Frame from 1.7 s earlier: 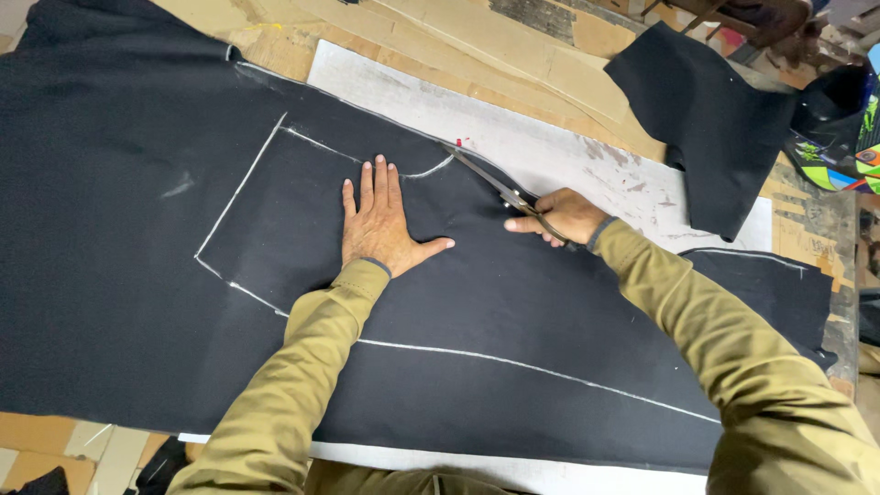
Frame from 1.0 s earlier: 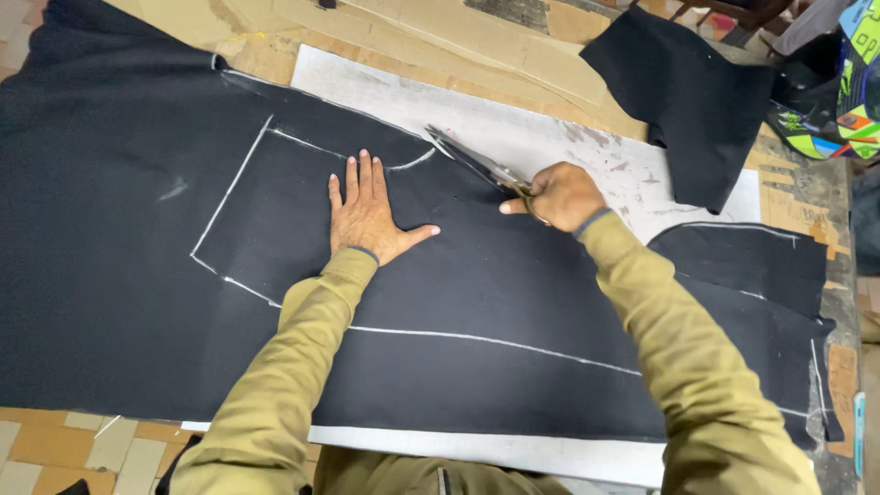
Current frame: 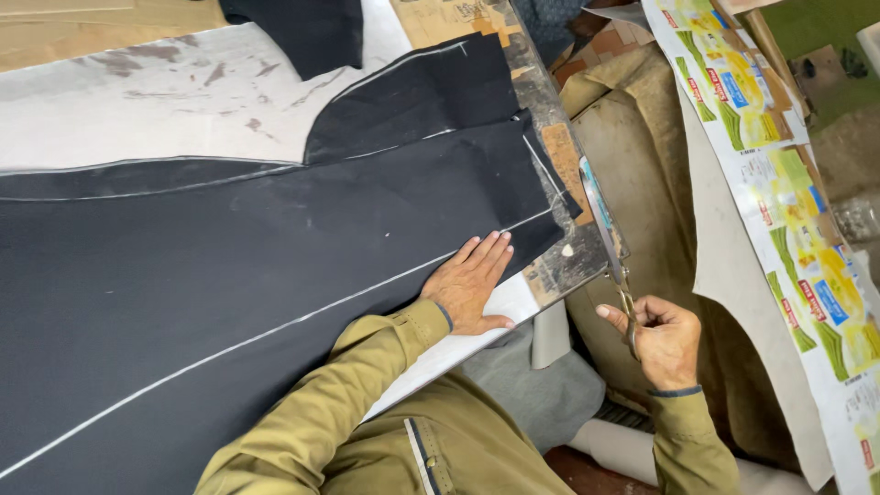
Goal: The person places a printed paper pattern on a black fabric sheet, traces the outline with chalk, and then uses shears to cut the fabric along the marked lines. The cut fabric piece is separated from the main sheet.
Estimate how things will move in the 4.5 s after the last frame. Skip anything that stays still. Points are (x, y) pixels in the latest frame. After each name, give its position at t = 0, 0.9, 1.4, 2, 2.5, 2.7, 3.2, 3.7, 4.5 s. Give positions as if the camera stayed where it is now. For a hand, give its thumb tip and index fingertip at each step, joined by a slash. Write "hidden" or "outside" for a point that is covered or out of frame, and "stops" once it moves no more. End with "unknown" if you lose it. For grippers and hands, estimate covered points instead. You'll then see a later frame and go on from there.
large metal tailor's shears: (617, 275) (652, 185) (636, 172) (607, 182) (599, 179) (599, 180) (599, 182) (602, 180) (591, 189)
left hand: (515, 326)/(504, 248) (550, 260)/(553, 234) (563, 241)/(562, 225) (565, 250)/(570, 233) (567, 247)/(571, 232) (567, 246)/(571, 231) (565, 247)/(568, 232) (562, 246)/(565, 231) (574, 246)/(577, 233)
right hand: (600, 313)/(628, 332) (681, 202)/(704, 192) (670, 177)/(679, 176) (643, 186)/(643, 183) (633, 185)/(638, 178) (631, 186)/(639, 178) (634, 188)/(641, 174) (636, 190)/(644, 176) (627, 195)/(634, 183)

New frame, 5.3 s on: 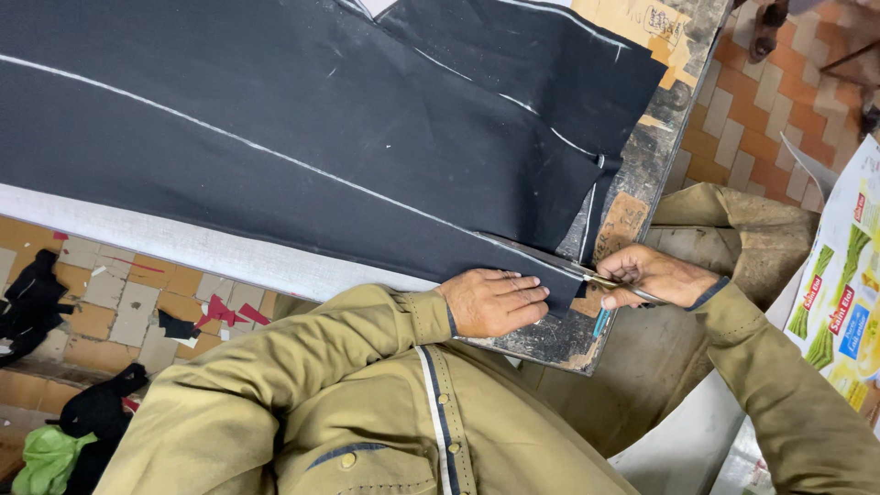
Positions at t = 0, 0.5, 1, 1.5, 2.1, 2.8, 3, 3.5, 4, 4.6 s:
large metal tailor's shears: (583, 274) (576, 273) (542, 256) (544, 257) (509, 244) (500, 239) (475, 231) (472, 227) (440, 213) (442, 212)
left hand: (528, 317)/(538, 308) (526, 316)/(537, 306) (526, 316)/(541, 305) (474, 305)/(495, 287) (397, 280)/(418, 261) (397, 277)/(414, 258) (393, 279)/(411, 260) (397, 280)/(412, 262) (396, 283)/(411, 263) (300, 251)/(315, 223)
right hand: (601, 306)/(620, 303) (593, 305)/(605, 311) (561, 288)/(581, 290) (559, 289)/(583, 293) (524, 276)/(552, 276) (512, 271)/(538, 272) (490, 263)/(513, 265) (485, 264)/(513, 257) (454, 247)/(479, 246) (453, 247)/(482, 245)

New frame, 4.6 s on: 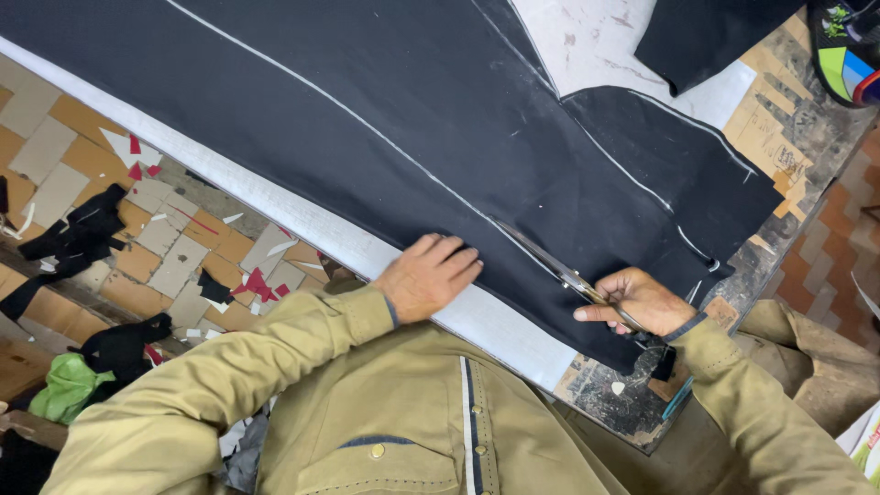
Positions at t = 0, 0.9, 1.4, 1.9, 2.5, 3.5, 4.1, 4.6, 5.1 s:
large metal tailor's shears: (573, 281) (547, 257) (512, 232) (500, 220) (484, 205) (456, 183) (414, 149) (398, 137) (385, 123)
left hand: (458, 287)/(478, 266) (438, 284)/(461, 272) (438, 285)/(457, 272) (435, 285)/(457, 272) (433, 282)/(455, 269) (328, 224)/(347, 203) (316, 223)/(335, 204) (312, 216)/(331, 198) (292, 215)/(315, 189)
right hand: (578, 315)/(602, 320) (550, 293)/(578, 294) (517, 264)/(539, 270) (506, 250)/(529, 255) (489, 238)/(512, 242) (459, 215)/(483, 219) (416, 184)/(446, 186) (401, 170)/(430, 174) (387, 162)/(415, 160)

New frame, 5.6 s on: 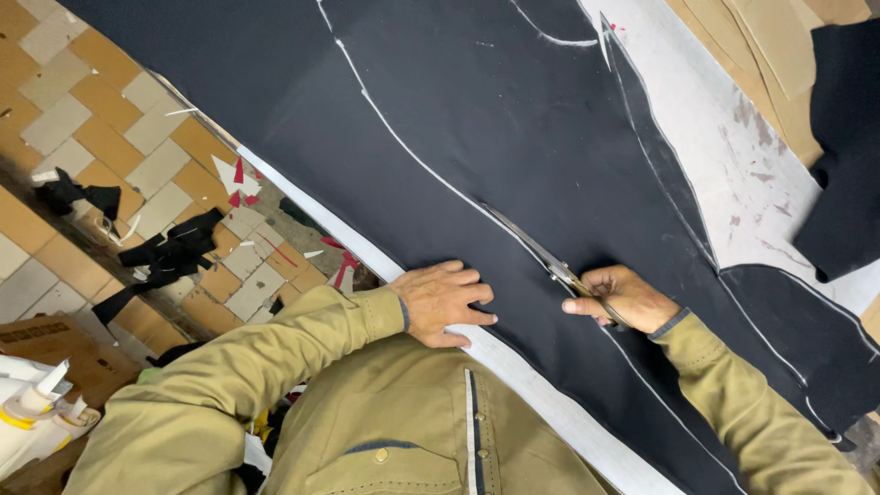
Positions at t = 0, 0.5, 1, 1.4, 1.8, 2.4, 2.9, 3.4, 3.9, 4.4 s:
large metal tailor's shears: (562, 272) (558, 265) (532, 244) (528, 239) (511, 228) (493, 215) (470, 196) (467, 198) (434, 166) (427, 174)
left hand: (464, 348)/(489, 322) (463, 347)/(488, 321) (432, 287)/(444, 269) (428, 285)/(441, 270) (426, 284)/(438, 268) (421, 281)/(435, 266) (399, 222)/(393, 185) (344, 167)/(301, 47) (339, 166)/(294, 40) (337, 170)/(297, 45)
right hand: (568, 307)/(594, 312) (562, 306)/(589, 302) (539, 275)/(567, 280) (531, 276)/(559, 276) (514, 259)/(542, 265) (493, 249)/(519, 253) (473, 225)/(497, 238) (465, 227)/(486, 235) (432, 195)/(452, 210) (422, 202)/(440, 214)

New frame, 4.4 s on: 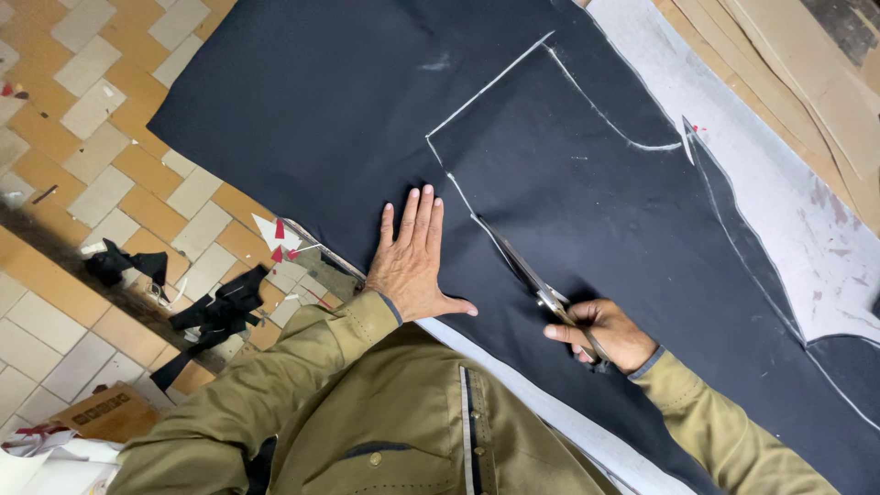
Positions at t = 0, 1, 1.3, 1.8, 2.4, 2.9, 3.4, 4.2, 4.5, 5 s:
large metal tailor's shears: (549, 298) (513, 264) (508, 256) (500, 239) (488, 227) (484, 221) (482, 219) (482, 256) (442, 304) (378, 307)
chalk-marked black fabric sheet: (564, 234) (564, 234) (564, 234) (564, 234) (564, 234) (564, 234) (564, 234) (538, 225) (534, 205) (525, 212)
left hand: (476, 311)/(432, 200) (470, 310)/(431, 198) (468, 310)/(431, 199) (467, 307)/(430, 197) (462, 306)/(427, 196) (460, 305)/(427, 196) (454, 302)/(424, 196) (414, 155)/(426, 148) (436, 157)/(448, 146) (433, 152)/(432, 154)
right hand: (549, 328)/(565, 336) (515, 289)/(520, 302) (505, 283)/(520, 297) (498, 266)/(510, 280) (484, 257)/(501, 267) (481, 252)/(497, 262) (474, 247)/(493, 260) (459, 289)/(495, 301) (403, 315)/(430, 344) (331, 312)/(343, 354)

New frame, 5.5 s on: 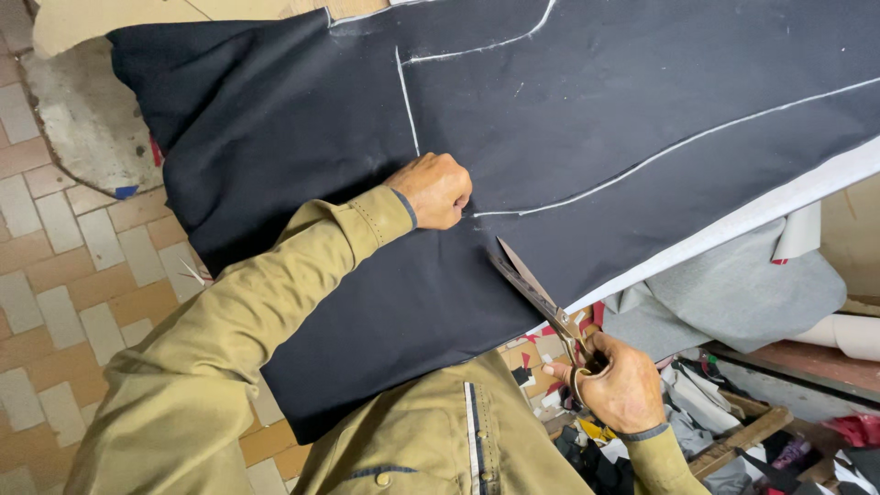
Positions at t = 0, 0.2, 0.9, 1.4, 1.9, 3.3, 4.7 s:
large metal tailor's shears: (564, 325) (573, 321) (500, 279) (460, 283) (457, 288) (436, 248) (407, 139)
chalk-marked black fabric sheet: (523, 151) (525, 153) (518, 145) (520, 145) (520, 144) (502, 125) (502, 125)
left hand: (449, 202)/(455, 206) (454, 202)/(455, 202) (451, 196)/(453, 192) (451, 198)/(446, 193) (457, 201)/(452, 193) (372, 111)/(361, 51) (364, 93)/(339, 26)
right hand: (546, 368)/(589, 369) (553, 363)/(600, 367) (479, 326)/(527, 316) (443, 314)/(469, 332) (440, 314)/(465, 341) (416, 280)/(439, 298) (410, 157)/(414, 198)

